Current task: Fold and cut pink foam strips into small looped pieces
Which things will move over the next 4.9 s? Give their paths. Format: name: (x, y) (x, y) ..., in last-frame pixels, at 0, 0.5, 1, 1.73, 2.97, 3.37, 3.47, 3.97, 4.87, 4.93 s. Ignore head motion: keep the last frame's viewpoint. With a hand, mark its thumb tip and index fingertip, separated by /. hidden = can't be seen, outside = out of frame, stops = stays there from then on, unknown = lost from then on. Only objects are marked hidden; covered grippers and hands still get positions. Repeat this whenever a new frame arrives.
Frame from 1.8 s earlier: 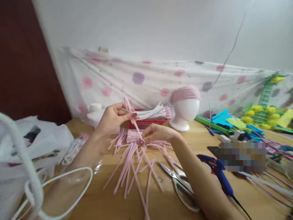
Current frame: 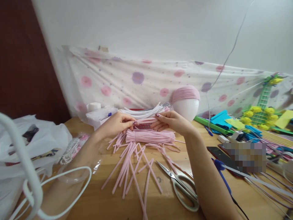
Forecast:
pink fuzzy strip: (144, 121) (144, 120) (144, 126) (142, 129) (147, 130) (143, 132) (141, 132) (142, 151) (141, 176) (142, 176)
left hand: (135, 124)/(139, 127) (136, 121)/(139, 119) (141, 129)/(146, 130) (138, 130)/(139, 134) (140, 133)/(136, 137) (139, 134)/(136, 137) (140, 135)/(137, 138) (143, 154)/(138, 158) (136, 176)/(127, 184) (135, 176)/(127, 184)
right hand: (154, 117)/(153, 124) (153, 119)/(152, 121) (147, 128)/(145, 134) (146, 131)/(147, 137) (156, 113)/(152, 120) (149, 128)/(149, 133) (146, 133)/(145, 138) (142, 152)/(146, 159) (150, 179)/(158, 184) (151, 180)/(158, 185)

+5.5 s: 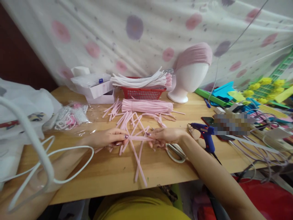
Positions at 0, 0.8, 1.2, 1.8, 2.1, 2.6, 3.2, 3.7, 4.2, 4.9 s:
pink fuzzy strip: (136, 138) (132, 148) (135, 148) (138, 146) (140, 143) (131, 145) (131, 143) (136, 142) (133, 142) (136, 144)
left hand: (132, 138)/(123, 146) (136, 146)/(132, 154) (138, 148)/(133, 153) (137, 146)/(141, 155) (137, 145)/(134, 150) (137, 140)/(135, 151) (137, 139)/(134, 145) (135, 143)/(131, 151) (135, 139)/(134, 150) (135, 146)/(131, 154)
right hand: (145, 137)/(151, 146) (140, 148)/(138, 157) (140, 149)/(137, 156) (140, 146)/(143, 154) (141, 142)/(145, 148) (143, 144)/(141, 150) (142, 142)/(141, 146) (141, 146)/(142, 153) (142, 144)/(138, 149) (141, 148)/(142, 155)

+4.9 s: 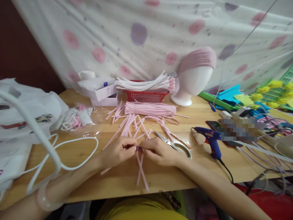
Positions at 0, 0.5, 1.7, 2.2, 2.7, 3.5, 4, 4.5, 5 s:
pink fuzzy strip: (138, 147) (133, 149) (133, 152) (128, 154) (140, 170) (139, 142) (142, 148) (141, 137) (143, 136)
left hand: (137, 149)/(133, 158) (137, 146)/(135, 157) (140, 146)/(136, 156) (139, 149)/(136, 152) (137, 171)/(128, 176) (135, 145)/(133, 154) (135, 151)/(131, 158) (135, 142)/(134, 149) (134, 143)/(133, 150)
right hand: (143, 151)/(144, 158) (144, 150)/(142, 156) (144, 151)/(144, 155) (144, 150)/(144, 154) (144, 171)/(147, 177) (145, 137)/(147, 141) (149, 139)/(152, 145) (151, 132)/(151, 134) (149, 125)/(158, 132)

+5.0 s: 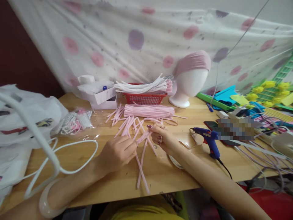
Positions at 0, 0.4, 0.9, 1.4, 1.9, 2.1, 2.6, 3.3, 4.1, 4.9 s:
left hand: (134, 145)/(133, 152) (134, 144)/(133, 152) (133, 147)/(133, 152) (137, 146)/(136, 150) (137, 143)/(134, 146) (136, 142)/(133, 144) (137, 143)/(134, 146) (138, 147)/(135, 150) (140, 151)/(138, 151) (139, 146)/(140, 149)
right hand: (148, 127)/(157, 134) (157, 125)/(162, 135) (150, 129)/(152, 131) (154, 133)/(157, 147) (153, 125)/(157, 141) (152, 124)/(155, 134) (152, 130)/(139, 140) (157, 133)/(152, 132) (154, 127)/(157, 137) (150, 129)/(155, 140)

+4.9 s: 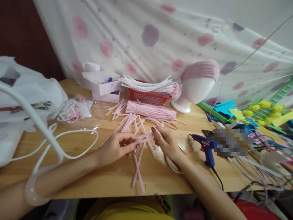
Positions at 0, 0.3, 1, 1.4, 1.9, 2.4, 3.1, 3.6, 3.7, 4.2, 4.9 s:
pink fuzzy strip: (144, 139) (141, 143) (140, 146) (141, 149) (141, 149) (139, 139) (138, 141) (141, 138) (141, 138) (140, 135) (139, 144)
left hand: (140, 144)/(140, 147) (139, 146)/(143, 146) (137, 146)/(138, 152) (140, 150)/(143, 151) (140, 152)/(140, 157) (131, 142)/(131, 147) (133, 142)/(131, 149) (138, 142)/(135, 147) (139, 143)/(135, 147) (138, 141)/(134, 145) (141, 146)/(142, 154)
right hand: (153, 129)/(157, 141) (147, 143)/(150, 144) (144, 150)/(151, 151) (143, 150)/(149, 153) (145, 150)/(151, 154) (150, 142)/(155, 144) (144, 145)/(147, 144) (152, 127)/(151, 131) (152, 126)/(151, 131) (144, 135)/(142, 137) (141, 140)/(142, 146)

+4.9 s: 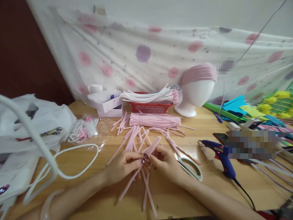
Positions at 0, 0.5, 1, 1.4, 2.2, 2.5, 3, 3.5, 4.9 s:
pink fuzzy strip: (145, 158) (152, 145) (150, 152) (151, 158) (139, 165) (136, 166) (135, 168) (152, 164) (149, 167)
left hand: (147, 161)/(149, 170) (150, 153)/(151, 155) (149, 153)/(152, 155) (150, 158)/(151, 161) (144, 163)/(144, 168) (142, 164)/(144, 166) (143, 164)/(142, 169) (147, 172)/(142, 182) (144, 172)/(141, 178)
right hand: (146, 155)/(148, 161) (151, 146)/(151, 148) (154, 148)/(153, 149) (159, 152)/(155, 156) (151, 161)/(146, 163) (152, 164)/(147, 162) (151, 165)/(146, 167) (149, 168)/(151, 171) (152, 167)/(146, 172)

